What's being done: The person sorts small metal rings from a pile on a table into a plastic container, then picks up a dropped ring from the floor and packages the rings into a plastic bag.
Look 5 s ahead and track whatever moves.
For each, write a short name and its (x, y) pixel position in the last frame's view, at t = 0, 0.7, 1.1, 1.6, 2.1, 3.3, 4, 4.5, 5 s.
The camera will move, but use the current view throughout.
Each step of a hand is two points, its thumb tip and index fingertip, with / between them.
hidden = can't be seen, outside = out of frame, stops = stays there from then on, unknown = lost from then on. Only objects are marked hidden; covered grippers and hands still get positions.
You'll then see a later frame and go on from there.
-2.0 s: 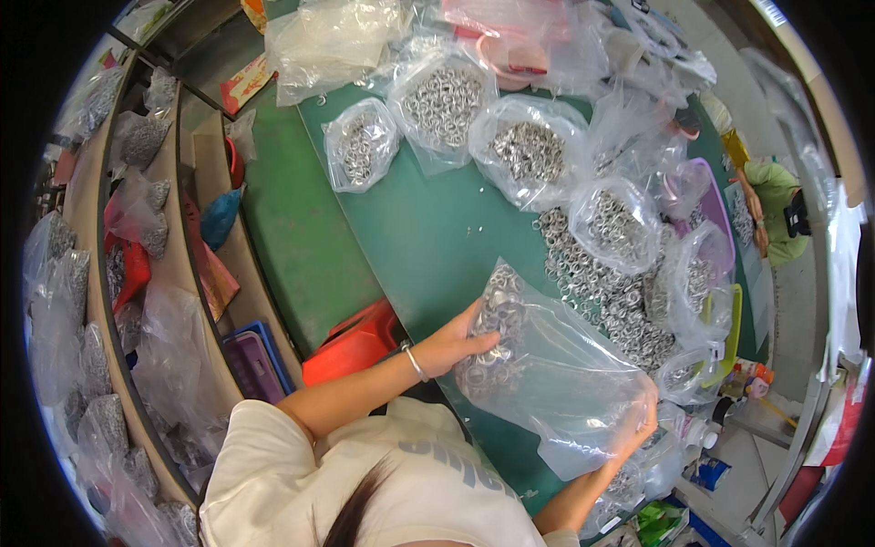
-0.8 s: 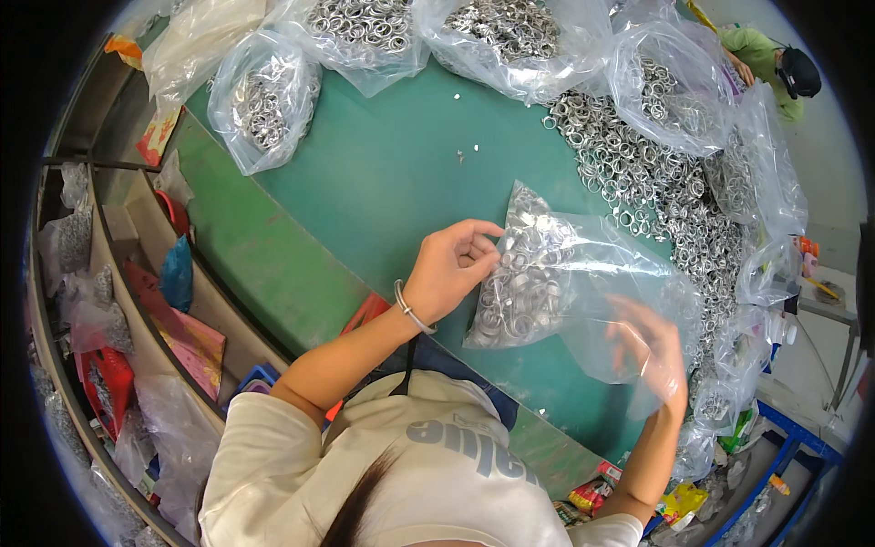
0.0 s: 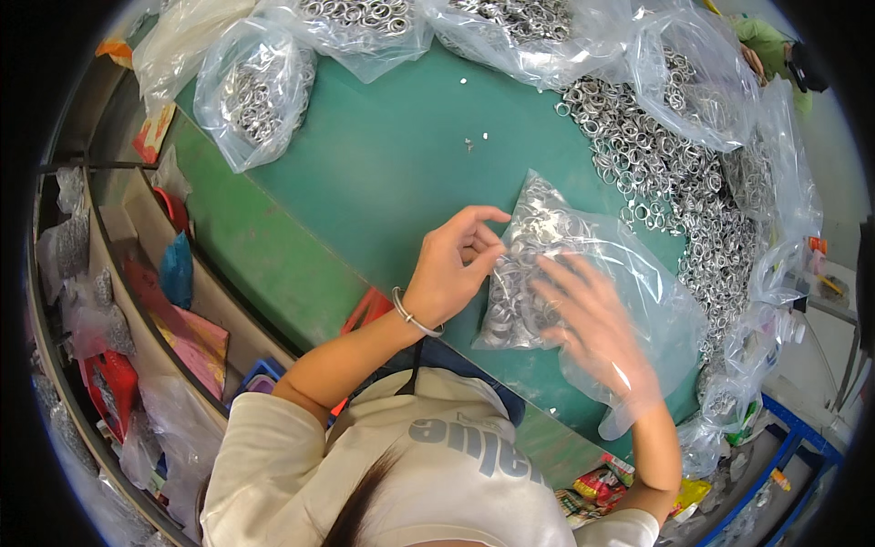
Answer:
left hand: (500, 251)/(504, 221) (491, 253)/(508, 211) (484, 274)/(511, 260) (470, 282)/(506, 278) (469, 282)/(500, 276) (497, 271)/(529, 243) (494, 270)/(527, 233) (501, 272)/(529, 233) (498, 268)/(534, 210)
right hand: (556, 330)/(545, 289) (540, 329)/(527, 295) (575, 343)/(569, 309) (566, 344)/(562, 308) (597, 349)/(606, 325) (566, 317)/(574, 273) (560, 351)/(559, 310) (586, 307)/(590, 276) (541, 307)/(541, 251)

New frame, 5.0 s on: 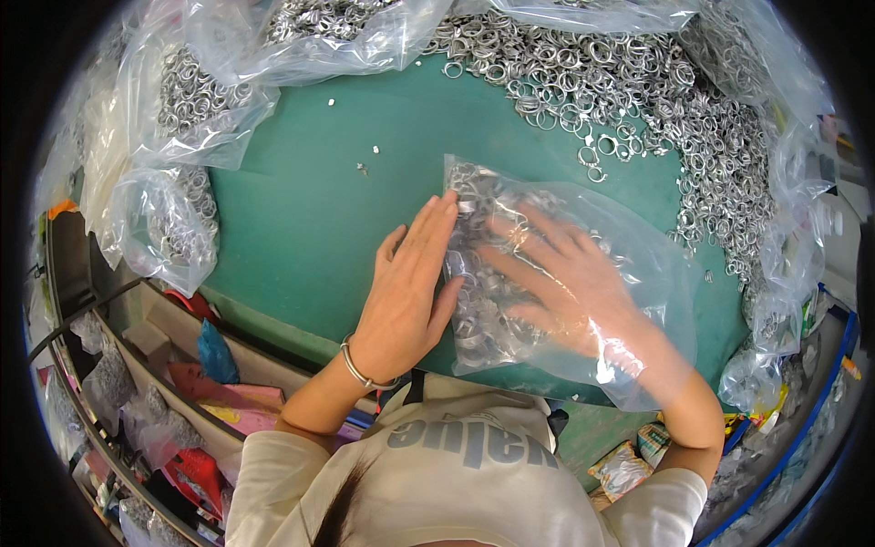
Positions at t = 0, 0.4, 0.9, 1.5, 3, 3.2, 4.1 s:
left hand: (450, 283)/(457, 210) (445, 284)/(458, 218) (426, 279)/(445, 231) (435, 283)/(457, 239) (434, 285)/(452, 240) (432, 291)/(455, 255) (460, 329)/(475, 299)
right hand: (518, 304)/(491, 246) (513, 315)/(490, 256) (588, 307)/(583, 272) (571, 235)/(565, 247) (535, 310)/(518, 271) (554, 288)/(549, 247) (553, 348)/(521, 337)

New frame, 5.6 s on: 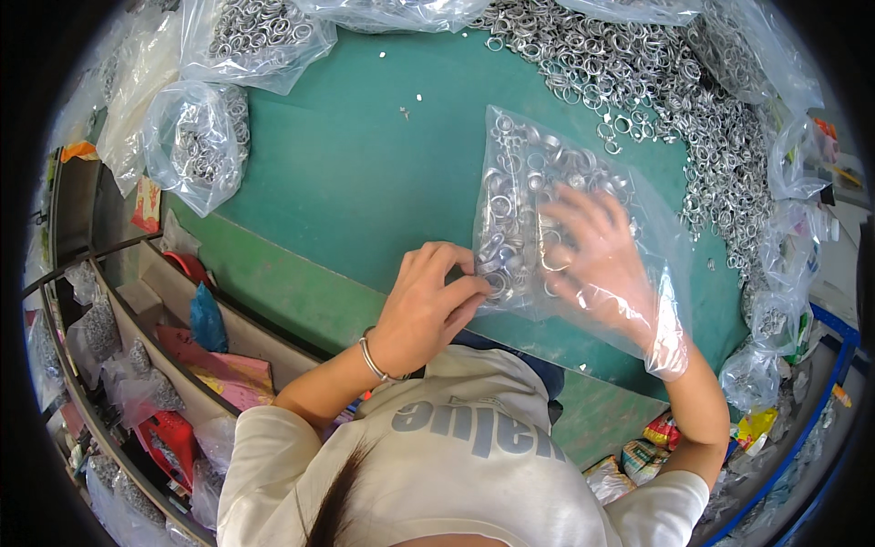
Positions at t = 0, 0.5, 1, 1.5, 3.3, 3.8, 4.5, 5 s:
left hand: (472, 303)/(483, 290) (478, 302)/(482, 286) (473, 299)/(480, 288) (472, 297)/(477, 288) (470, 296)/(475, 286) (467, 296)/(474, 285) (466, 292)/(470, 282) (463, 290)/(469, 279)
right hand: (562, 268)/(552, 248) (569, 268)/(555, 243) (534, 284)/(534, 266) (534, 288)/(537, 272) (597, 278)/(588, 272) (588, 320)/(567, 289) (609, 300)/(600, 269) (605, 285)/(602, 268)

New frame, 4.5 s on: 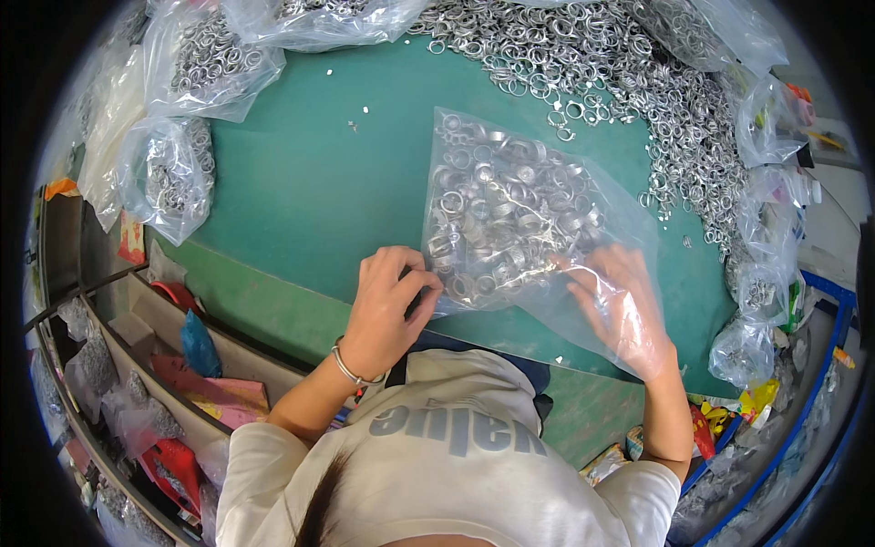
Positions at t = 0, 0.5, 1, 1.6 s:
clear plastic bag of metal rings: (533, 227) (535, 233) (538, 236) (548, 243)
left hand: (431, 295)/(432, 285) (428, 293)/(431, 282) (427, 293)/(430, 282) (448, 303)/(453, 270)
right hand: (576, 290)/(564, 259) (572, 274)/(566, 257) (601, 260)/(603, 238) (643, 274)/(652, 265)

